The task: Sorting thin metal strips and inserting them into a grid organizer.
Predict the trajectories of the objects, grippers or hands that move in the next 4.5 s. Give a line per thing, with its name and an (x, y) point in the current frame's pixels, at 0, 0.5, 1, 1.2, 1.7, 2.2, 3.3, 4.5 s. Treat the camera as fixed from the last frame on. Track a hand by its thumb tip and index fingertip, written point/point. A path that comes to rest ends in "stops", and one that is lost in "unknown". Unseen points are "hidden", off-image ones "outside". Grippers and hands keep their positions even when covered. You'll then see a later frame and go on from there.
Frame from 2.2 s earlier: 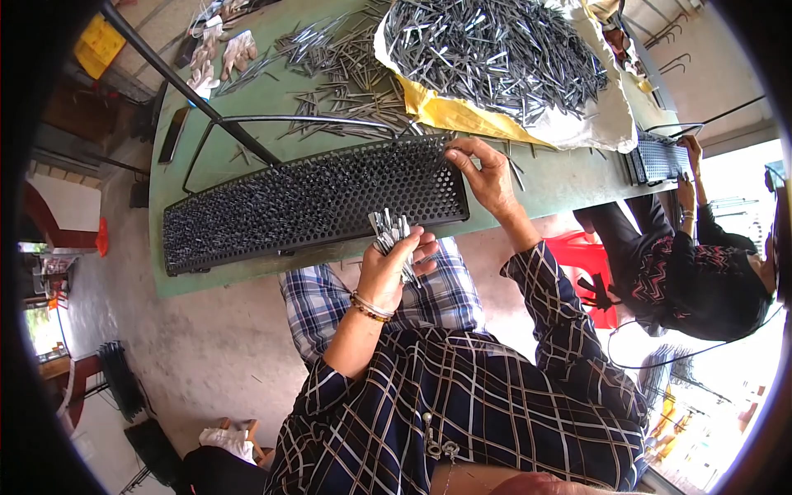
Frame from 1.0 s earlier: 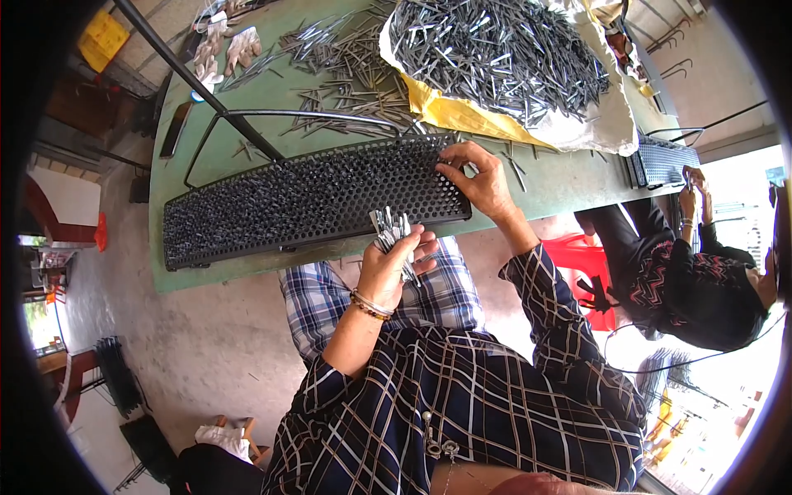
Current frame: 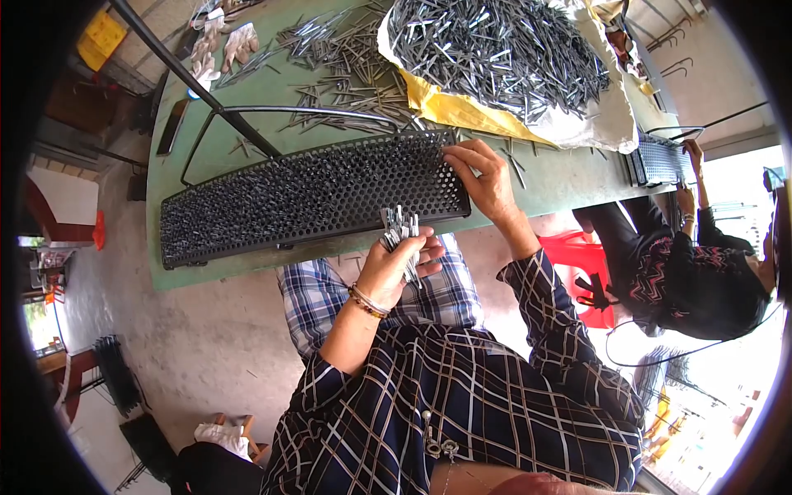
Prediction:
bundle of thin metal strips: (401, 231) (403, 233) (394, 230) (390, 234) (373, 230) (371, 233) (370, 236) (380, 236)
few thin metal strips: hidden hidden hidden (410, 224) (398, 209) (393, 167) hidden hidden
left hand: (420, 235)/(429, 230) (420, 234)/(430, 233) (414, 231)/(428, 227) (411, 237)/(418, 234) (392, 228)/(399, 225) (389, 232)/(398, 228) (387, 234)/(396, 231) (403, 240)/(407, 232)
right hand: (451, 163)/(447, 151) (454, 162)/(451, 148) (414, 216)/(417, 218) (415, 211)/(413, 214) (407, 194)/(406, 196) (400, 158)/(397, 149) (396, 173)/(391, 159) (413, 161)/(411, 149)

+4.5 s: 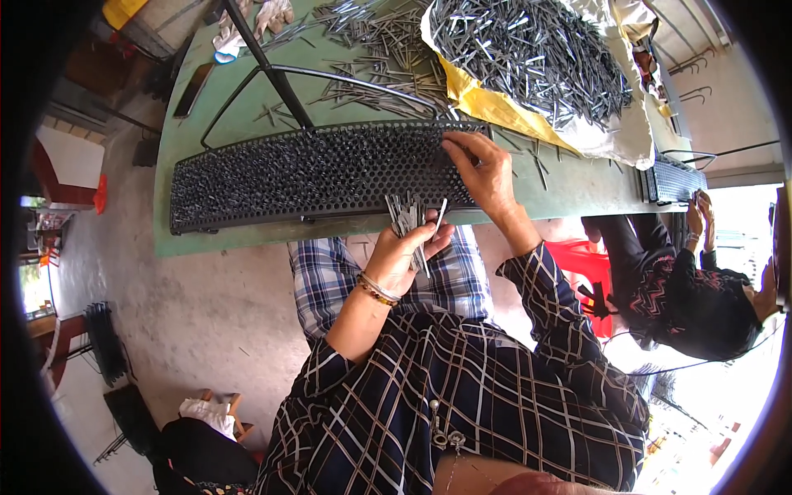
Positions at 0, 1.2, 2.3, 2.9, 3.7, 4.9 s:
bundle of thin metal strips: (408, 219) (390, 221) stops
left hand: (432, 225)/(435, 218) (407, 222)/(416, 223) (410, 216)/(421, 215) (402, 218)/(410, 215) stops
right hand: (450, 148)/(449, 136) (382, 157)/(384, 146) (422, 146)/(422, 137) (425, 150)/(423, 136) (417, 148)/(411, 138) (409, 151)/(406, 142)

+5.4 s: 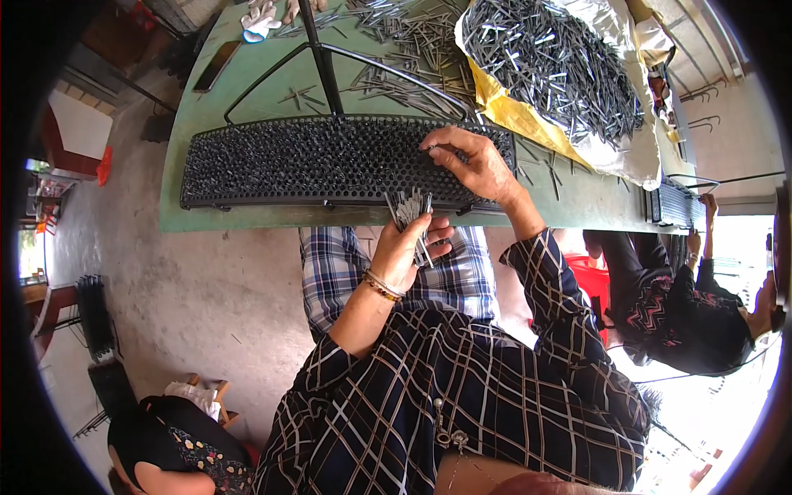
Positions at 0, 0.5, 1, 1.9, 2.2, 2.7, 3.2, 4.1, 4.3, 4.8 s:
few thin metal strips: hidden hidden hidden hidden hidden (439, 199) (448, 198) (443, 152) hidden hidden
right hand: (437, 153)/(428, 146) (440, 157)/(431, 150) (436, 161)/(430, 149) (427, 163)/(425, 152) (431, 165)/(432, 152) (446, 195)/(442, 197) (450, 187)/(449, 187) (446, 154)/(448, 146) (445, 160)/(444, 149) (443, 161)/(444, 150)

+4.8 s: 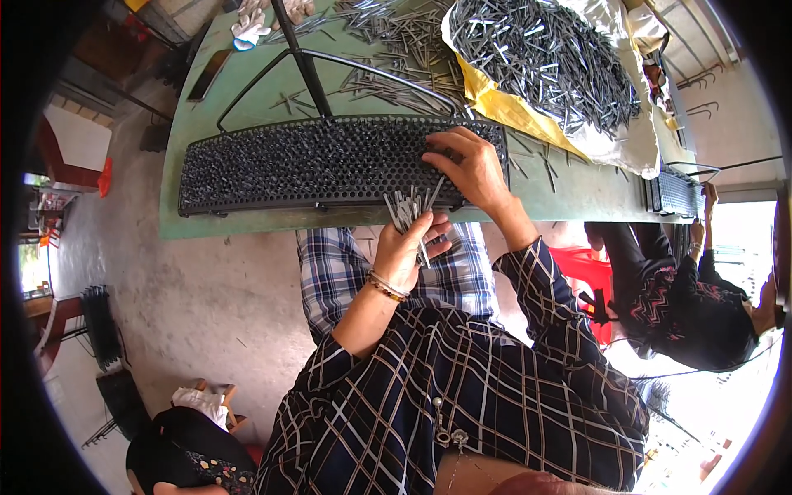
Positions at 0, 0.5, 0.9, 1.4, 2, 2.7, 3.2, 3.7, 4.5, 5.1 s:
few thin metal strips: hidden hidden (438, 201) (453, 149) (445, 150) hidden hidden hidden hidden hidden
few thin metal strips: hidden hidden hidden hidden hidden hidden (430, 191) (457, 192) (466, 146) (464, 150)
left hand: (428, 213)/(434, 212) (427, 213)/(435, 211) (434, 210)/(441, 206) (430, 211)/(436, 207) (428, 211)/(435, 209) (429, 211)/(439, 213) (432, 208)/(442, 204) (438, 210)/(449, 208) stops
right hand: (433, 158)/(434, 147) (430, 157)/(427, 144) (443, 186)/(440, 185) (468, 142)/(469, 136) (451, 154)/(449, 145) (454, 157)/(454, 141) (439, 196)/(440, 193) (468, 172)/(463, 174) (471, 148)/(472, 137) (471, 151)/(472, 142)

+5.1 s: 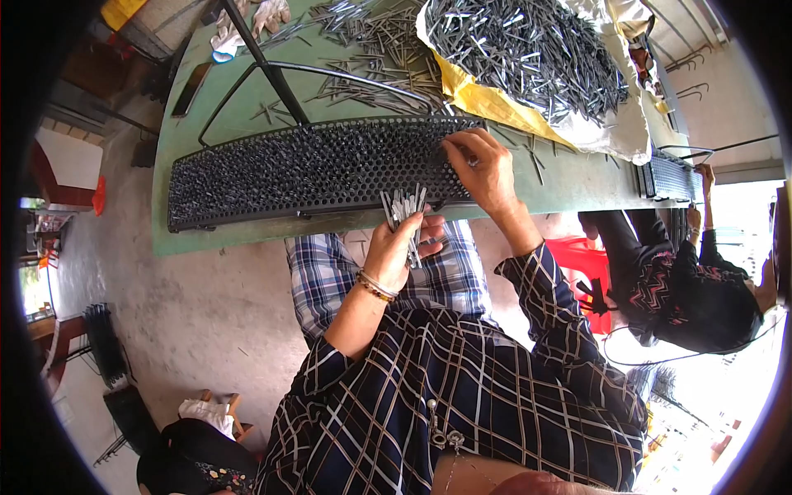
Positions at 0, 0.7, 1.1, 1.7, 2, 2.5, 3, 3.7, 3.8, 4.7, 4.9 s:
bundle of thin metal strips: (403, 212) (409, 211) (412, 209) (417, 213) (415, 213) (412, 215) (415, 215) (416, 211) (415, 210) (429, 209) (427, 209)
few thin metal strips: hidden hidden (426, 196) (464, 143) (460, 150) hidden hidden hidden hidden hidden hidden
left hand: (417, 213)/(429, 210) (422, 214)/(433, 210) (427, 210)/(439, 206) (432, 214)/(441, 214) (430, 215)/(441, 214) (427, 217)/(437, 214) (427, 217)/(438, 217) (432, 216)/(444, 213) (435, 215)/(446, 210) (447, 210)/(457, 212) (443, 208)/(453, 212)
right hand: (450, 148)/(451, 139) (444, 149)/(446, 142) (430, 180)/(432, 177) (470, 140)/(469, 132) (468, 139)/(466, 134) (461, 152)/(460, 141) (463, 155)/(463, 143) (449, 187)/(448, 183) (441, 202)/(442, 200) (459, 192)/(457, 195) (467, 189)/(464, 188)

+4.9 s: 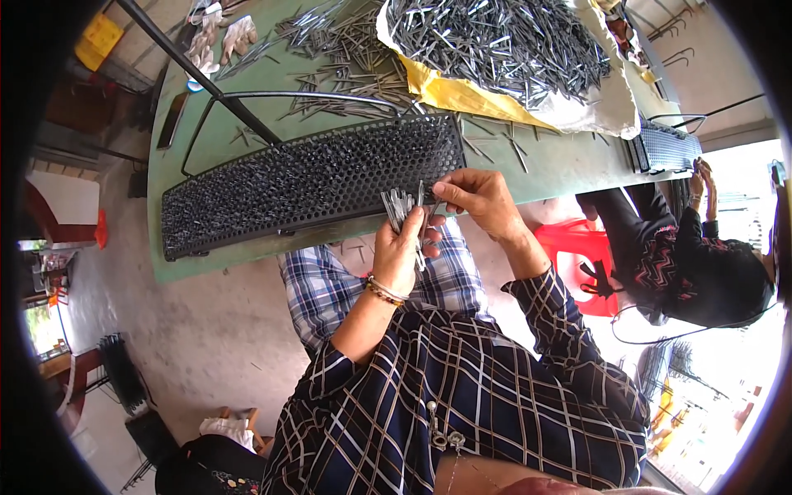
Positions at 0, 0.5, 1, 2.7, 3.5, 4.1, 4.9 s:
bundle of thin metal strips: (403, 213) (418, 214) (413, 215) (417, 214) (416, 216) (415, 218) (426, 211)
few thin metal strips: (438, 204) (444, 139) (444, 138) hidden hidden hidden hidden
left hand: (419, 210)/(431, 212) (433, 213)/(443, 213) (429, 216)/(438, 215) (432, 216)/(443, 215) (435, 216)/(446, 213) (433, 218)/(444, 214) (444, 214)/(456, 213)
right hand: (440, 188)/(439, 187) (450, 138)/(450, 128) (450, 136)/(449, 127) (454, 157)/(436, 139) (469, 148)/(463, 142) (465, 140)/(459, 132) (444, 194)/(439, 198)

